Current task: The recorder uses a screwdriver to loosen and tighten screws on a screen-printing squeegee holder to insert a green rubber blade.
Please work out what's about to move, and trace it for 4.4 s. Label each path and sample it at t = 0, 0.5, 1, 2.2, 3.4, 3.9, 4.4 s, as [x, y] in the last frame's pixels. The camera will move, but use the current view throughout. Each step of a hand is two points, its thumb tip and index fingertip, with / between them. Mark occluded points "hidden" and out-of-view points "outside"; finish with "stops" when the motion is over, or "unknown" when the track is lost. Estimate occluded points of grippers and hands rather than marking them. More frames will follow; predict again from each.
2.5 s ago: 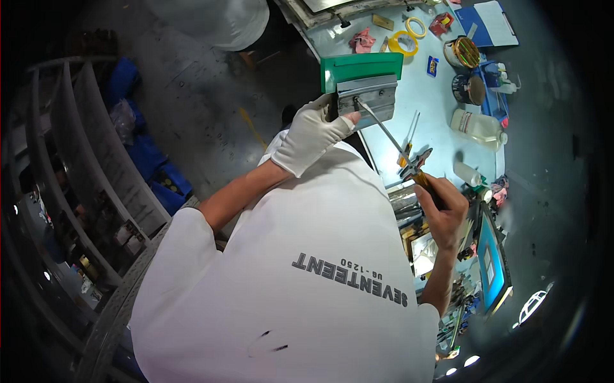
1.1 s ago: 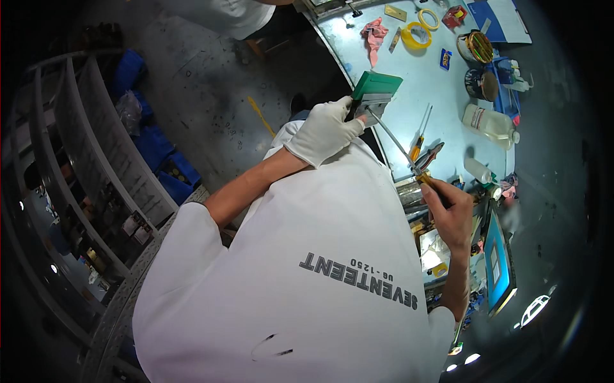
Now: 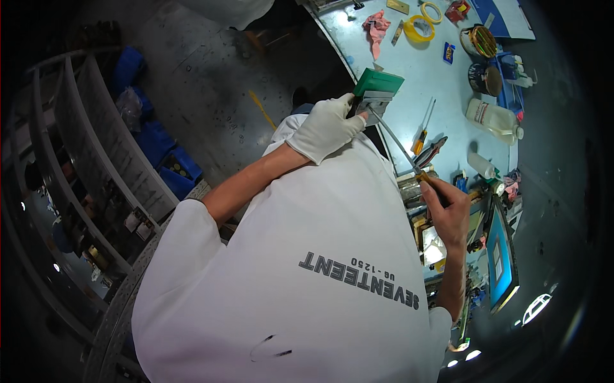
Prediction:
metal squeegee holder with green rubber blade: [375, 95] [376, 94] [376, 94] [375, 107] [368, 111] stops
left hand: [367, 116]/[359, 106] [367, 115]/[358, 108] [367, 115]/[357, 107] [365, 125]/[354, 117] [358, 126]/[352, 122] [358, 124]/[349, 123] [359, 123]/[354, 124]
right hand: [424, 187]/[426, 181] [425, 187]/[428, 180] [425, 187]/[428, 181] [418, 197]/[420, 169] stops

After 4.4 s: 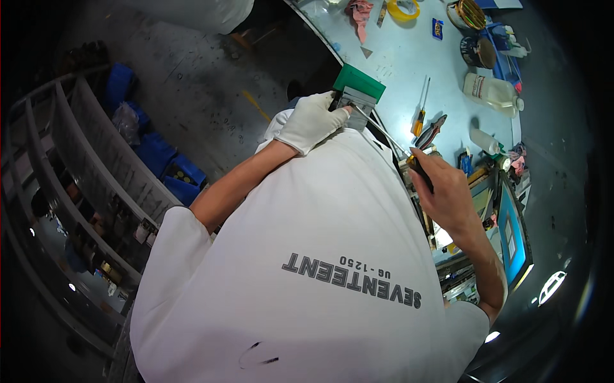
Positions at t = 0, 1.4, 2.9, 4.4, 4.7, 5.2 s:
metal squeegee holder with green rubber blade: [357, 96] [355, 100] [375, 81] [356, 89] [358, 91] [360, 94]
long screwdriver with yellow and black handle: [400, 149] [401, 149] [424, 111] [413, 155] [415, 154] [409, 156]
left hand: [350, 109]/[346, 111] [348, 116]/[339, 113] [355, 103]/[371, 92] [357, 109]/[355, 100] [356, 111]/[354, 104] [360, 115]/[352, 115]
right hand: [415, 173]/[415, 152] [414, 159]/[421, 166] [400, 112]/[406, 117] [426, 178]/[427, 159] [430, 177]/[430, 158] [423, 181]/[423, 162]

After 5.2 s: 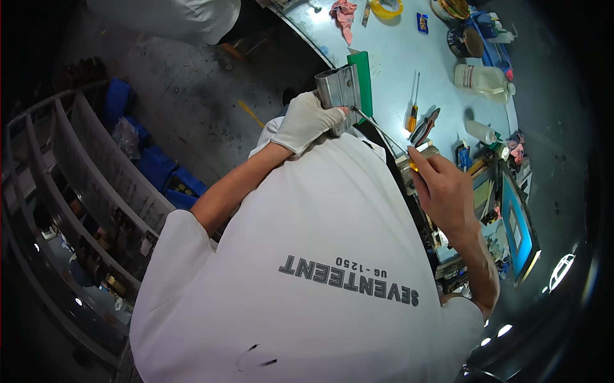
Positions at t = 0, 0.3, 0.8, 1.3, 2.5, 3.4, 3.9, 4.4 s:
long screwdriver with yellow and black handle: [399, 147] [399, 149] [396, 147] [403, 152] [413, 143] [406, 145] [407, 137] [409, 134]
left hand: [347, 112]/[340, 113] [346, 114]/[342, 112] [346, 114]/[342, 111] [347, 115]/[343, 112] [345, 96]/[345, 95] [342, 108]/[343, 101] [338, 106]/[338, 98] [336, 107]/[337, 94]
right hand: [416, 172]/[414, 152] [416, 157]/[410, 145] [415, 167]/[409, 150] [422, 161]/[409, 150] [433, 168]/[418, 144] [431, 172]/[424, 153] [434, 162]/[426, 139] [438, 159]/[426, 138]

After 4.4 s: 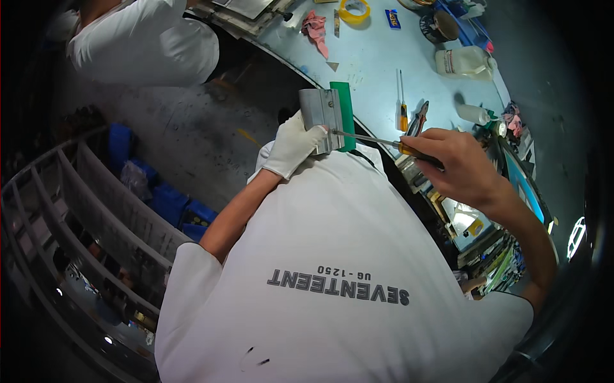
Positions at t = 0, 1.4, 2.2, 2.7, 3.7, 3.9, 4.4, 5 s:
metal squeegee holder with green rubber blade: [327, 117] [328, 120] [323, 123] [322, 124] [315, 93] [314, 95] [316, 100] [315, 104]
long screwdriver with yellow and black handle: [391, 144] [393, 145] [390, 147] [385, 152] [384, 117] [384, 120] [382, 126] [372, 121]
left hand: [323, 128]/[322, 115] [324, 130]/[321, 117] [324, 139]/[319, 128] [322, 138]/[318, 129] [313, 118]/[304, 99] [315, 118]/[307, 100] [317, 123]/[311, 104] [314, 110]/[306, 97]
right hand: [424, 161]/[408, 143] [424, 163]/[408, 146] [416, 158]/[407, 146] [407, 157]/[400, 152] [409, 144]/[403, 116] [410, 145]/[402, 118] [406, 147]/[398, 122] [395, 140]/[386, 119]

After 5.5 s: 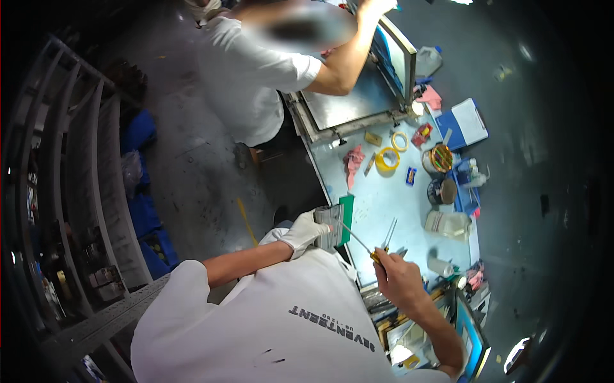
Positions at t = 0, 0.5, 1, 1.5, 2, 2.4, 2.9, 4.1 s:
right hand: [378, 266]/[378, 253] [381, 269]/[382, 255] [382, 270]/[383, 257] [378, 268]/[379, 254] [373, 265]/[371, 257] [374, 257]/[368, 254] [381, 271]/[381, 259] [381, 275]/[381, 265]

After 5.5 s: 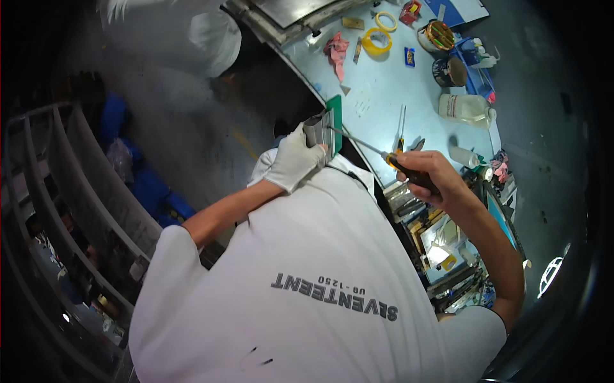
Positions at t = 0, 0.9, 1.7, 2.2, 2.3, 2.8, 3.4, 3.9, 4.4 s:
metal squeegee holder with green rubber blade: [324, 132] [333, 123] [334, 124] [334, 123] [334, 123] [334, 121] [332, 124] [331, 132] [331, 131]
long screwdriver with yellow and black handle: [387, 156] [392, 170] [393, 174] [393, 170] [392, 171] [384, 169] [380, 173] [380, 178] [372, 177]
left hand: [326, 146]/[321, 131] [326, 132]/[325, 121] [331, 135]/[328, 122] [331, 133]/[329, 123] [331, 133]/[329, 123] [336, 134]/[333, 121] [335, 135]/[333, 122] [333, 141]/[331, 129] [333, 149]/[327, 139]
right hand: [402, 162]/[392, 166] [409, 188]/[405, 170] [409, 193]/[406, 174] [409, 191]/[406, 172] [407, 192]/[403, 173] [401, 190]/[399, 172] [394, 193]/[394, 176] [394, 194]/[392, 182] [383, 192]/[387, 191]

